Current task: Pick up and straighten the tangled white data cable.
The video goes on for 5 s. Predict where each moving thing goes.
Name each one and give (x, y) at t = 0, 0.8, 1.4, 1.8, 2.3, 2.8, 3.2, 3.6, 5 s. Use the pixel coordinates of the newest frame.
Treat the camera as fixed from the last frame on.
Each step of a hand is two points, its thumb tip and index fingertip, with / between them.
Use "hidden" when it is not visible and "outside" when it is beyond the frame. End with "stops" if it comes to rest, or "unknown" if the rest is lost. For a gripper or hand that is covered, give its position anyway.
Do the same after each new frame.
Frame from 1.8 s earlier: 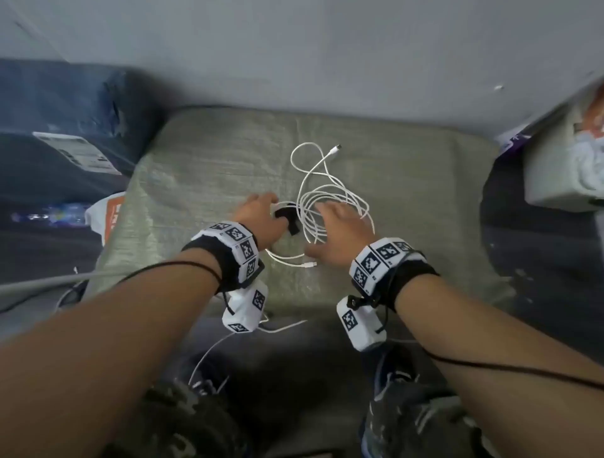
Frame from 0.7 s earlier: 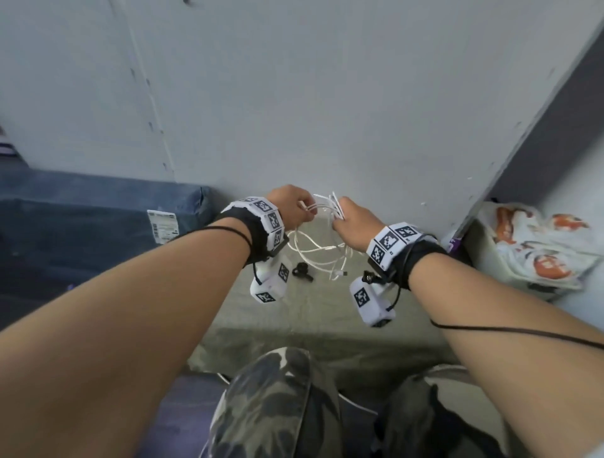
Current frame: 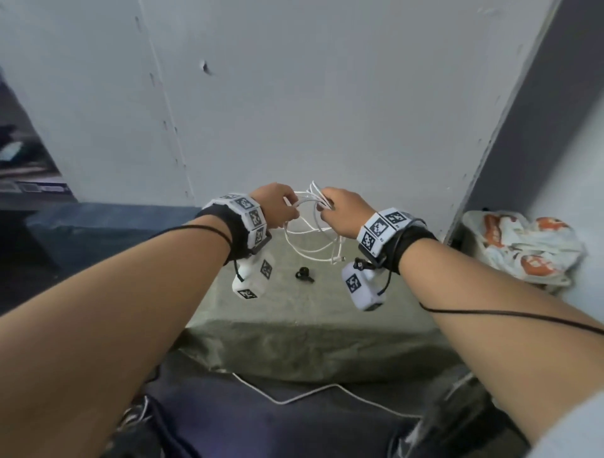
white data cable: (314, 217) (305, 245) (339, 236) (353, 230) (368, 229) (318, 240) (311, 251) (312, 255) (298, 253)
left hand: (298, 211)/(298, 209) (287, 237)/(286, 245) (264, 227)/(273, 229) (259, 211)/(269, 213) (240, 231)/(244, 234) (305, 234)/(309, 244) (280, 225)/(287, 235) (290, 242)/(293, 252) (286, 225)/(289, 240)
right hand: (323, 212)/(319, 213) (307, 239)/(306, 240) (353, 228)/(353, 233) (374, 227)/(370, 227) (382, 225)/(380, 226) (319, 239)/(319, 237) (316, 245)/(320, 247) (313, 247)/(317, 247) (302, 250)/(305, 265)

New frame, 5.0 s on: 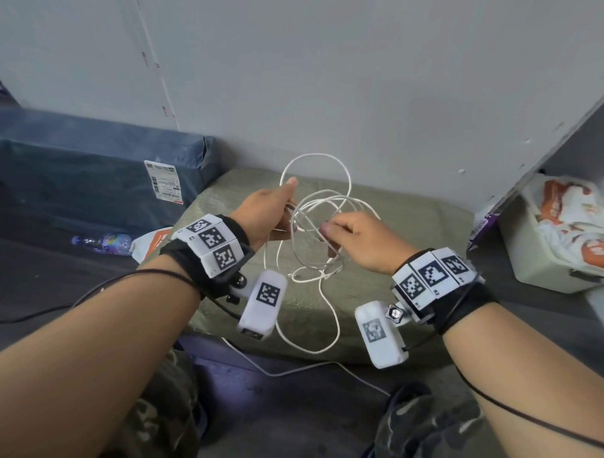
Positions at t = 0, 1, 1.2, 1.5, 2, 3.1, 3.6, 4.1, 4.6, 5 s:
white data cable: (313, 227) (316, 234) (303, 224) (307, 235) (296, 227) (283, 225) (300, 213) (303, 206) (282, 195) (279, 220)
left hand: (298, 179)/(300, 204) (290, 212)/(292, 228) (270, 206)/(277, 224) (293, 200)/(301, 218) (270, 196)/(279, 213) (239, 176)/(245, 183) (262, 168)/(277, 180) (270, 162)/(281, 184) (210, 141)/(216, 153) (240, 183)/(233, 179)
right hand: (319, 224)/(322, 246) (358, 198)/(352, 207) (403, 188)/(401, 191) (357, 201)/(370, 169) (398, 172)/(392, 187) (441, 196)/(435, 210) (356, 217)/(356, 208) (321, 227)/(319, 209) (331, 230)/(333, 245) (341, 205)/(337, 203)

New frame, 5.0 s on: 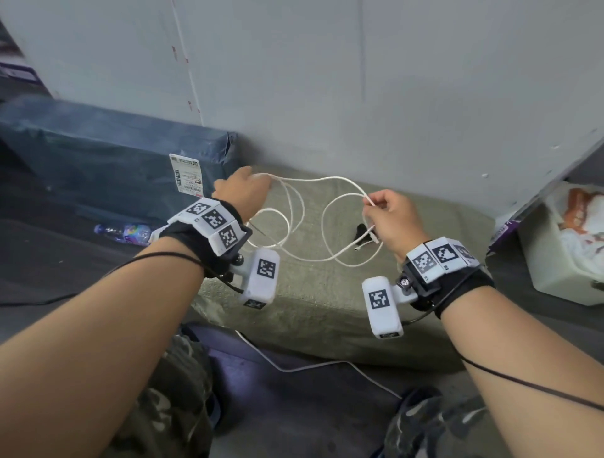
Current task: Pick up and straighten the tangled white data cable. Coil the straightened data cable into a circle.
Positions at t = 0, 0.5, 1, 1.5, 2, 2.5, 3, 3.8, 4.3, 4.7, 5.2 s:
white data cable: (304, 217) (313, 246) (320, 245) (330, 222) (345, 222) (341, 243) (328, 234) (336, 244) (358, 188) (333, 217) (355, 203)
left hand: (269, 179)/(260, 176) (323, 204)/(319, 216) (316, 217)/(312, 193) (283, 177)/(295, 180) (284, 195)/(283, 175) (350, 179)/(348, 197) (295, 176)/(305, 183) (329, 203)/(332, 212) (307, 197)/(308, 209) (338, 216)/(333, 225) (306, 196)/(307, 202)
right hand: (367, 205)/(362, 203) (347, 226)/(323, 198) (347, 215)/(336, 203) (379, 201)/(373, 193) (416, 164)/(415, 162) (366, 194)/(359, 190) (421, 205)/(436, 184) (360, 196)/(363, 185) (417, 200)/(411, 199) (343, 217)/(347, 224) (399, 206)/(395, 196)

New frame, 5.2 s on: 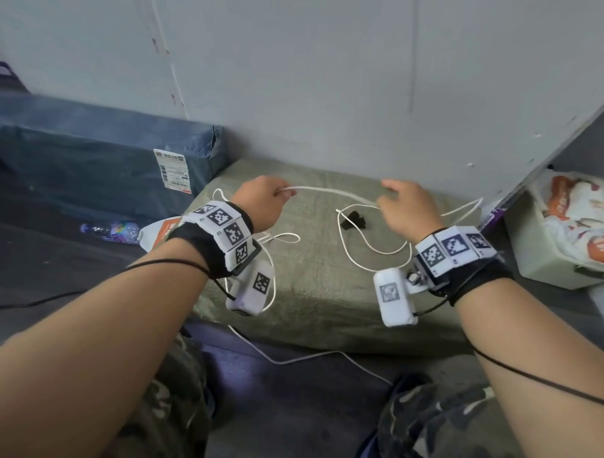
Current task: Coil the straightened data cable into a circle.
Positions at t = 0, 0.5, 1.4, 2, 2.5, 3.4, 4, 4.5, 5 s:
white data cable: (340, 194) (347, 213) (334, 215) (338, 217) (324, 232) (326, 234) (336, 217) (337, 217) (342, 224)
left hand: (291, 188)/(293, 194) (288, 195)/(279, 211) (282, 201)/(290, 208) (276, 190)/(277, 201) (307, 206)/(303, 215) (307, 207)/(315, 202) (243, 205)/(236, 192) (225, 208)/(203, 193) (320, 255)/(326, 222)
right hand: (383, 196)/(380, 186) (388, 184)/(386, 204) (362, 184)/(369, 207) (400, 195)/(395, 191) (333, 204)/(334, 220) (320, 221)/(331, 235) (440, 193)/(431, 190) (457, 198)/(450, 198) (393, 161)/(392, 164)

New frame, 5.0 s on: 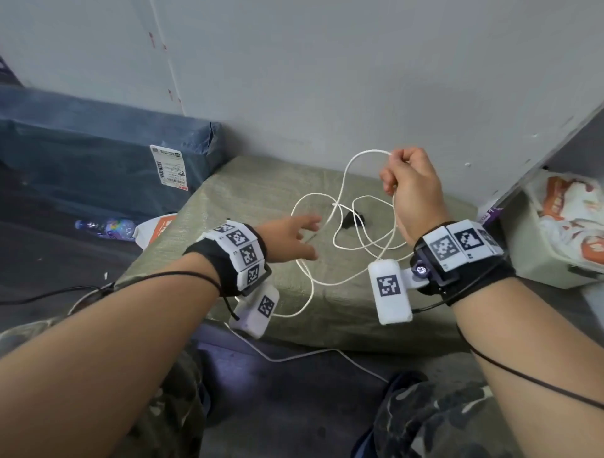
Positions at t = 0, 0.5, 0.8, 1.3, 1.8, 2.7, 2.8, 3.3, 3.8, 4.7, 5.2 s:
white data cable: (340, 222) (334, 223) (328, 233) (330, 233) (336, 226) (344, 243) (341, 243) (345, 240) (352, 237) (356, 240) (327, 226)
left hand: (318, 253)/(324, 219) (318, 230)/(321, 234) (323, 225)/(326, 227) (265, 215)/(267, 220) (261, 207)/(252, 218) (240, 185)/(230, 183) (249, 186)/(230, 170) (333, 223)/(315, 216) (305, 238)/(303, 213) (287, 188)/(295, 195) (274, 184)/(283, 147)
right hand: (392, 158)/(391, 161) (354, 194)/(358, 154) (323, 223)/(325, 221) (368, 201)/(369, 209) (415, 197)/(417, 202) (403, 205)/(397, 212) (395, 200)/(391, 206) (373, 184)/(371, 193) (397, 162)/(396, 175) (431, 187)/(427, 193) (300, 241)/(304, 231)

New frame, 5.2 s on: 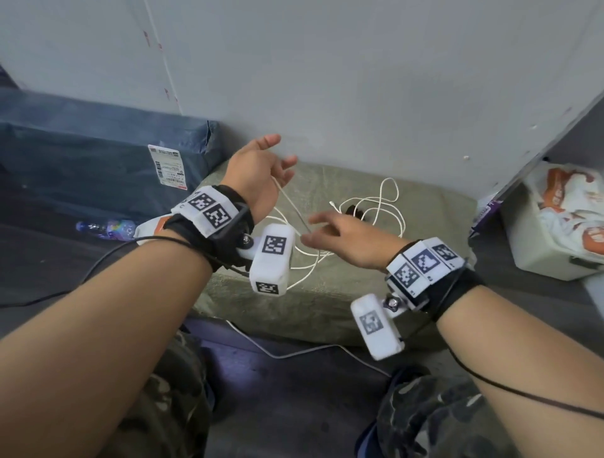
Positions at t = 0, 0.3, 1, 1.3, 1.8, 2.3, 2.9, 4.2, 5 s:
white data cable: (326, 222) (338, 242) (345, 237) (338, 227) (317, 231) (333, 212) (337, 210) (330, 232) (333, 239)
left hand: (272, 181)/(280, 144) (287, 190)/(293, 199) (304, 180)/(298, 193) (254, 140)/(260, 150) (266, 153)/(273, 157) (249, 125)/(249, 124) (249, 137)/(252, 134) (310, 214)/(311, 219) (323, 220)/(320, 225)
right hand: (299, 237)/(303, 227) (328, 212)/(322, 223) (341, 196)/(330, 207) (340, 200)/(334, 220) (336, 197)/(340, 196) (332, 216)/(330, 223) (344, 191)/(341, 225) (344, 217)/(341, 233) (341, 211)/(337, 215)

